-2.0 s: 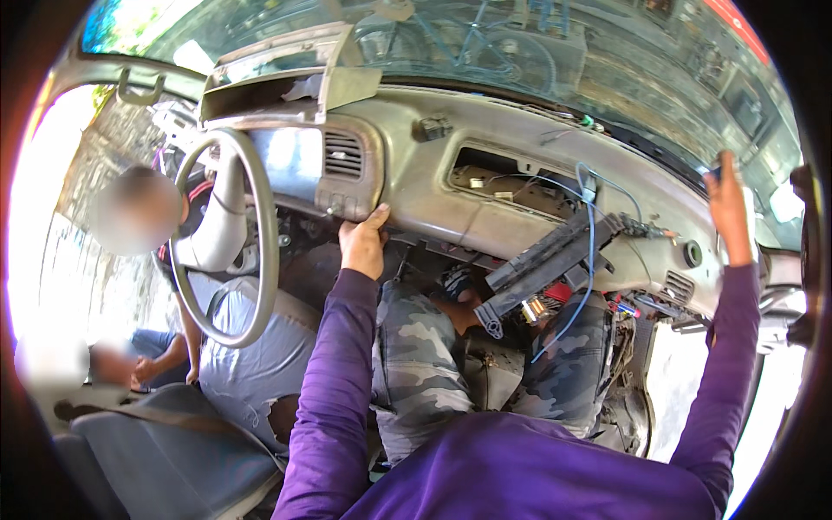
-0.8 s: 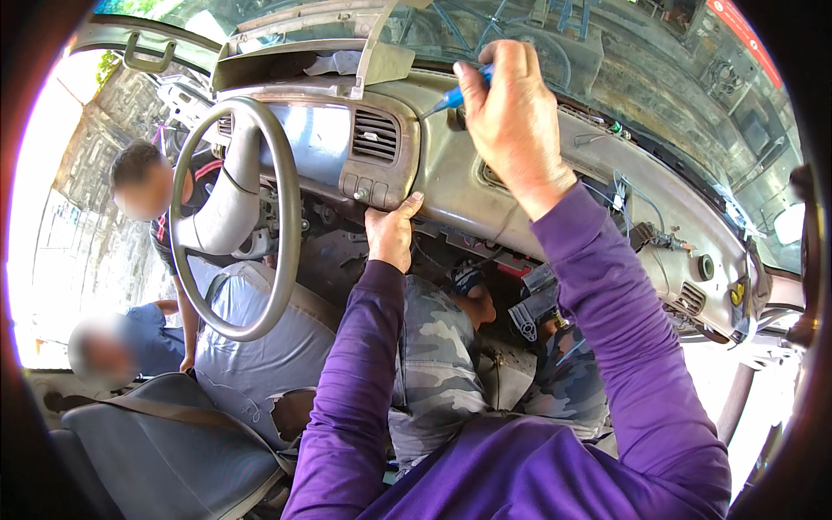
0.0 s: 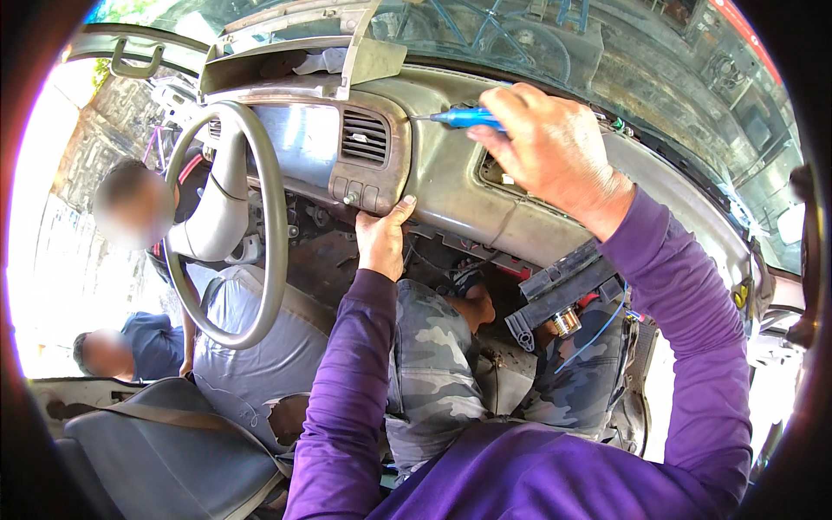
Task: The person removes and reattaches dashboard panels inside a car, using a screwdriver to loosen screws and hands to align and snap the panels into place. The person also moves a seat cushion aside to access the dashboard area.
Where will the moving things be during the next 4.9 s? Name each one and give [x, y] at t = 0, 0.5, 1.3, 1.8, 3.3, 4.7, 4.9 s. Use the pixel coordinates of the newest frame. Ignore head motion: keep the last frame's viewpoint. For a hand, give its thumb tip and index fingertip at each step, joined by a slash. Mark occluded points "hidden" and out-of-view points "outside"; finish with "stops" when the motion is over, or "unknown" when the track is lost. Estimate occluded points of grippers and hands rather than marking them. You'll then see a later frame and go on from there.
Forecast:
blue-handled screwdriver: [464, 117] [464, 104] [444, 118] [460, 102] [410, 76] [420, 101] [429, 120]
right hand: [480, 133]/[499, 114] [483, 108]/[502, 100] [476, 137]/[493, 131] [482, 108]/[495, 102] [430, 78]/[437, 75] [427, 114]/[434, 107] [436, 135]/[443, 129]

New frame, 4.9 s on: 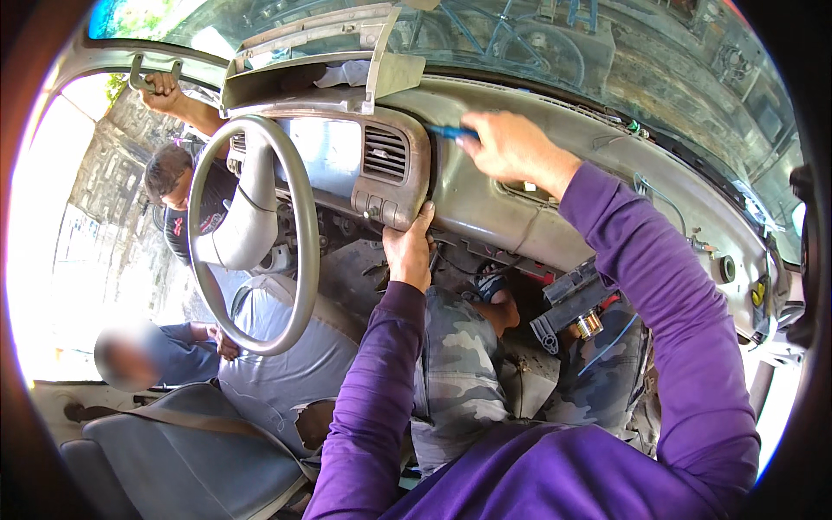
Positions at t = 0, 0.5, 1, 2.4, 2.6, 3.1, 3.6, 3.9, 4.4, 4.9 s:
blue-handled screwdriver: [450, 131] [437, 140] [432, 137] [748, 258] [752, 262] [740, 250] [726, 239] stops
thin blue wire: [611, 343] [611, 343] [611, 343] [611, 343] [611, 343] [611, 343] [611, 343] [611, 343] [611, 343] [635, 245]
left hand: [428, 209]/[420, 212] [429, 204]/[418, 203] [428, 206]/[417, 208] [404, 210]/[399, 223] [401, 216]/[395, 225] [397, 229]/[387, 233] [400, 224]/[393, 235] [392, 215]/[414, 228] [396, 212]/[410, 196] [400, 218]/[414, 194]
right hand: [458, 147]/[464, 140] [451, 158]/[458, 154] [456, 163]/[456, 160] [740, 287]/[748, 273] [752, 281]/[759, 267] unknown

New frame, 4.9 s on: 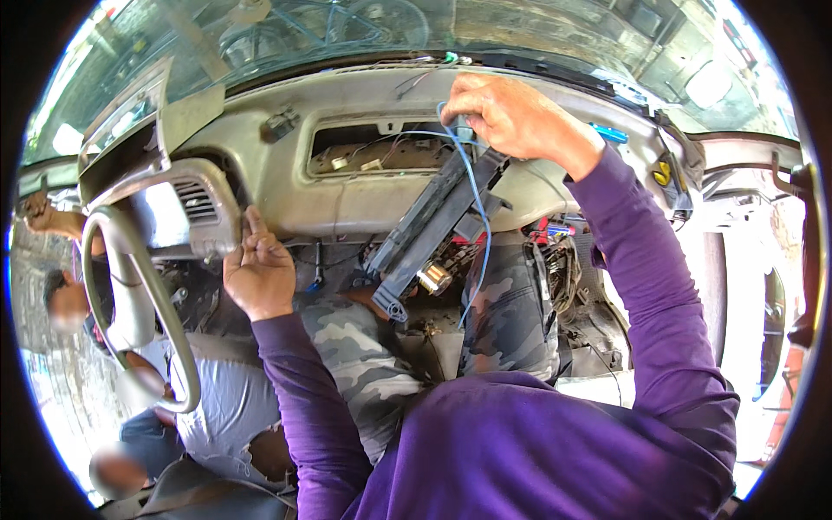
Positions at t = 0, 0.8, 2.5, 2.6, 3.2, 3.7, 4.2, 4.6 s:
thin blue wire: [471, 175] [481, 204] [356, 141] [353, 143] [381, 149] hidden hidden hidden
left hand: [239, 241]/[248, 212] [269, 302]/[276, 286] [288, 279]/[290, 268] [287, 278]/[290, 267] [299, 202]/[266, 182] [301, 240]/[269, 219] [296, 237]/[253, 219] [293, 252]/[258, 224]
right hand: [475, 124]/[461, 118] [504, 220]/[495, 211] [385, 130]/[390, 141] [378, 132]/[384, 142] [325, 151]/[331, 156] [328, 155]/[329, 155] [334, 158]/[331, 157] [334, 157]/[330, 157]

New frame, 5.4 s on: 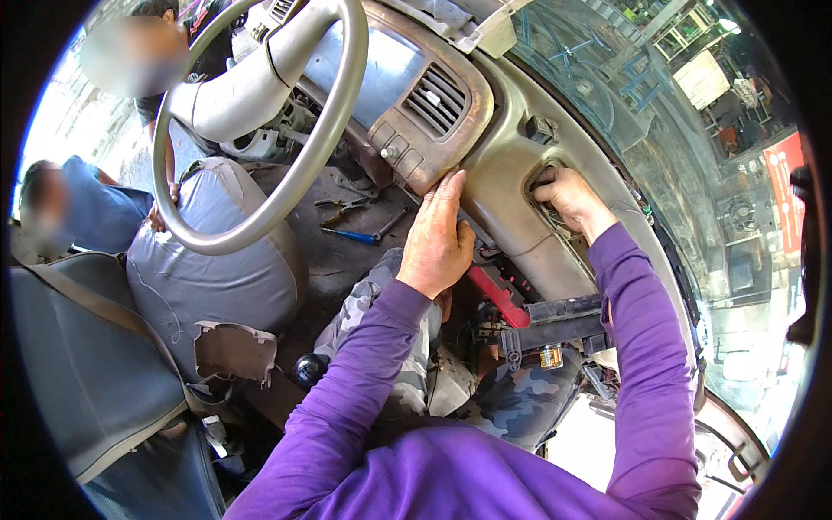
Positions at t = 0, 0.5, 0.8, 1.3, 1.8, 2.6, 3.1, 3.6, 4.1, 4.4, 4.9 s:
left hand: [457, 223]/[459, 173] [424, 204]/[418, 189] [399, 191]/[414, 181] [375, 198]/[402, 181] [381, 199]/[409, 182] [378, 202]/[408, 174] stops
right hand: [532, 194]/[526, 187] [535, 187]/[532, 186] [536, 194]/[532, 187] [534, 198]/[531, 188] [534, 188]/[531, 183] [522, 186]/[522, 184] [536, 198]/[534, 190] [574, 196]/[563, 188] [567, 209]/[564, 207] [567, 212]/[563, 209] [552, 198]/[552, 192]

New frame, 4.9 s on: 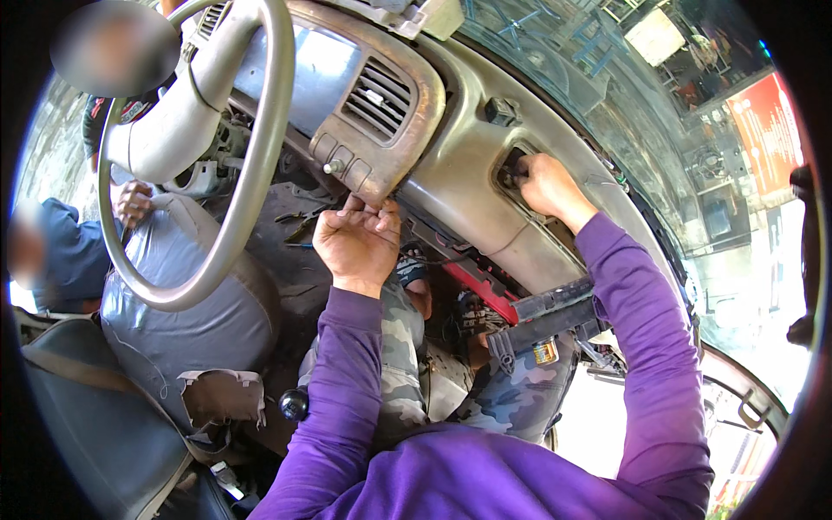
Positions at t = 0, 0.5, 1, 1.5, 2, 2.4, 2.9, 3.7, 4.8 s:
left hand: [336, 218]/[365, 182] [332, 215]/[363, 185] [381, 209]/[378, 190] [388, 209]/[386, 198] [353, 206]/[363, 191] [343, 208]/[346, 189] [346, 204]/[346, 180] [395, 178]/[393, 174] [492, 129]/[429, 126]
right hand: [520, 180]/[518, 172] [492, 176]/[488, 168] [483, 174]/[482, 169] [493, 182]/[487, 175] [487, 180]/[478, 175] [481, 177]/[471, 177] [474, 171]/[465, 176] [508, 188]/[490, 178] [485, 184]/[475, 174]

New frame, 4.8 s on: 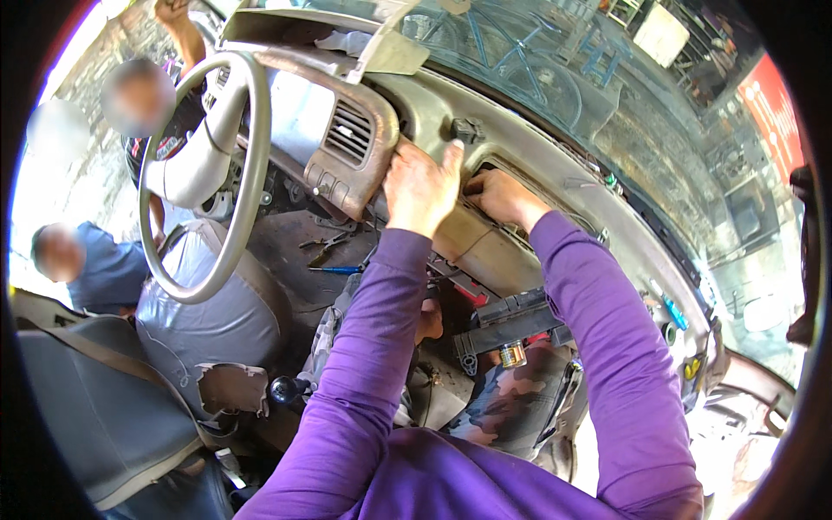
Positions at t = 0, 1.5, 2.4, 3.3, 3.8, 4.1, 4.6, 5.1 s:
left hand: [458, 147]/[407, 152] [428, 124]/[405, 122] [420, 135]/[389, 136] [418, 144]/[394, 149] [422, 145]/[398, 149] [423, 146]/[400, 147] [419, 133]/[402, 130] [408, 143]/[401, 149]
right hand: [469, 201]/[462, 192] [447, 186]/[440, 182] [448, 193]/[439, 183] [453, 192]/[451, 185] stops

